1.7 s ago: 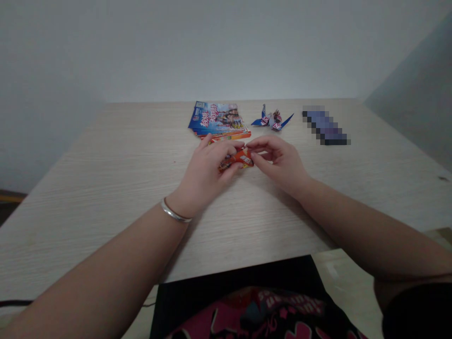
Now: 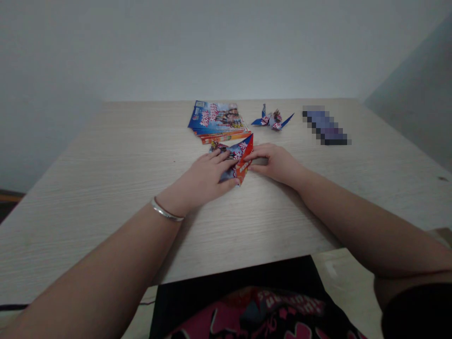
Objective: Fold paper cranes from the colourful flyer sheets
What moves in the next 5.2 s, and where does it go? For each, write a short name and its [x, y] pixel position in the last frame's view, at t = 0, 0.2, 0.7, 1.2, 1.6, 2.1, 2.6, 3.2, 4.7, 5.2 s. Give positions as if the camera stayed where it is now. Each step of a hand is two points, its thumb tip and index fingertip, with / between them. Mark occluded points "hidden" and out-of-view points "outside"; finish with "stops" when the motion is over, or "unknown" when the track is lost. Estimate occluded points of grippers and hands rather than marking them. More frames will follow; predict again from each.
partly folded colourful flyer sheet: [236, 158] [235, 158] [235, 160] [228, 176] [231, 175] [231, 174] [240, 150] [241, 153] [242, 149] [246, 143]
left hand: [240, 180]/[237, 161] [241, 179]/[235, 163] [231, 162]/[226, 141] [226, 160]/[228, 162] [232, 154]/[235, 160] [242, 159]/[243, 155] [241, 154]/[244, 140] [232, 150]/[241, 149] [238, 151]/[240, 151] [239, 156]/[240, 157]
right hand: [246, 168]/[240, 164] [246, 170]/[241, 166] [248, 164]/[247, 165] [244, 173]/[245, 175] [246, 163]/[247, 164] [243, 164]/[248, 162] [255, 151]/[254, 153] [249, 161]/[246, 146] [252, 152]/[248, 146] [249, 160]/[248, 157]

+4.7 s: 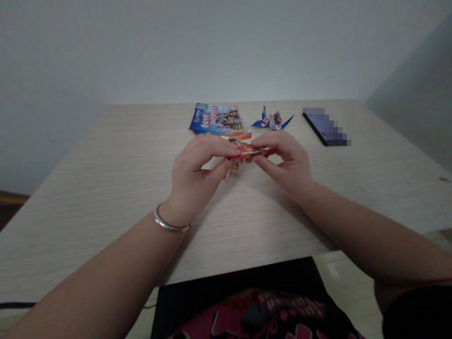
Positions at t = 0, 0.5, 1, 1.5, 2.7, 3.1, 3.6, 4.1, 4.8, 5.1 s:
partly folded colourful flyer sheet: [242, 154] [245, 148] [246, 163] [250, 166] [254, 168] [253, 170] [253, 173] [253, 174] [250, 174] [248, 166]
left hand: [237, 156]/[239, 156] [239, 161]/[240, 162] [233, 163]/[238, 163] [239, 164]/[240, 166] [238, 165]/[242, 162] [238, 164]/[240, 165] [238, 167]/[240, 168] [240, 167]/[242, 170] [238, 167]/[242, 167] [238, 165]/[238, 171]
right hand: [252, 156]/[247, 151] [248, 165]/[247, 162] [246, 167]/[242, 162] [243, 166]/[243, 160] [251, 157]/[251, 153] [250, 160]/[248, 158] [250, 162]/[249, 162] [252, 157]/[254, 160] [250, 161]/[251, 163] [247, 165]/[247, 166]

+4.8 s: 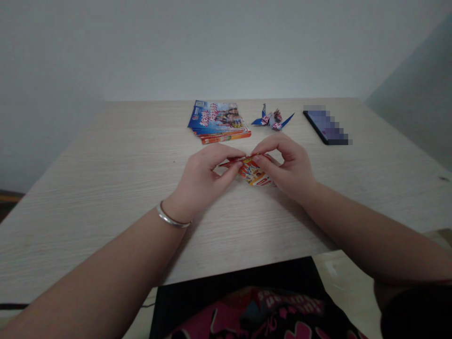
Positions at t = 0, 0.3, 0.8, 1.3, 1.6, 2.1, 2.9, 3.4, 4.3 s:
partly folded colourful flyer sheet: [254, 170] [252, 162] [248, 161] [247, 160] [247, 159] [248, 159] [248, 154] [250, 150] [241, 155]
left hand: [241, 164]/[245, 163] [241, 162]/[240, 168] [241, 162]/[237, 169] [241, 162]/[238, 170] [240, 162]/[236, 169] [244, 162]/[238, 167] [233, 154]/[238, 154] [236, 151]/[231, 157] [240, 167]/[244, 151]
right hand: [253, 158]/[254, 159] [250, 162]/[250, 162] [250, 162]/[250, 165] [251, 161]/[251, 167] [252, 161]/[253, 165] [252, 162]/[251, 160] [251, 158]/[253, 133] [258, 146]/[257, 130] [261, 155]/[257, 152]

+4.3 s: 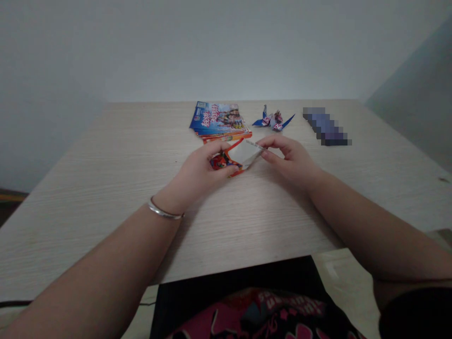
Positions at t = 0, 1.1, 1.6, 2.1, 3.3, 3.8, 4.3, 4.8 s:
partly folded colourful flyer sheet: [239, 155] [241, 154] [241, 155] [241, 157] [238, 158] [237, 166] [238, 172] [239, 177]
left hand: [237, 167]/[242, 151] [242, 191]/[243, 176] [242, 192]/[242, 170] [246, 194]/[247, 169] [240, 186]/[251, 177] [232, 174]/[233, 130] [231, 174]/[238, 151] [238, 188]/[239, 164]
right hand: [258, 155]/[255, 152] [256, 161]/[257, 158] [249, 159]/[255, 126] [249, 158]/[258, 120] [251, 155]/[253, 148] [251, 160]/[249, 159] [247, 169]/[249, 168] [254, 174]/[247, 176]

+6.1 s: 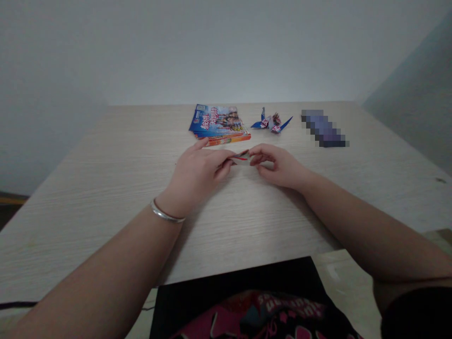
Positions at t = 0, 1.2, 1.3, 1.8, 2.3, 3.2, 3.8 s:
left hand: [229, 162]/[234, 160] [235, 159]/[236, 159] [235, 158]/[236, 158] [235, 162]/[247, 154] [235, 165]/[245, 160] [238, 168]/[243, 160] [233, 163]/[242, 157]
right hand: [255, 170]/[245, 159] [247, 159]/[246, 156] [251, 156]/[249, 155] [242, 165]/[243, 165] [242, 167]/[247, 170] [244, 165]/[247, 167] [245, 161]/[249, 163]

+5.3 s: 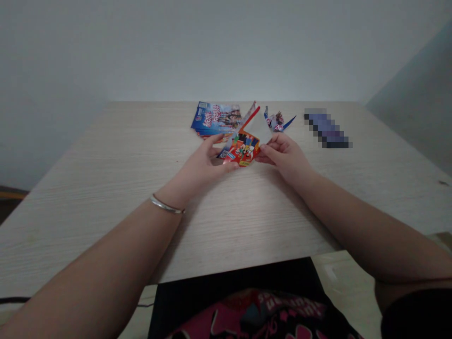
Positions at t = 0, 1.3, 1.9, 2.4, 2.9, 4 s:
left hand: [238, 164]/[229, 137] [219, 146]/[224, 143] [225, 155]/[223, 132] [223, 157]/[232, 153] [236, 153]/[234, 147] [243, 154]/[239, 154]
right hand: [254, 147]/[265, 148] [255, 154]/[265, 149] [253, 148]/[266, 140] [250, 155]/[258, 150] [246, 156]/[257, 149] [243, 159]/[248, 160]

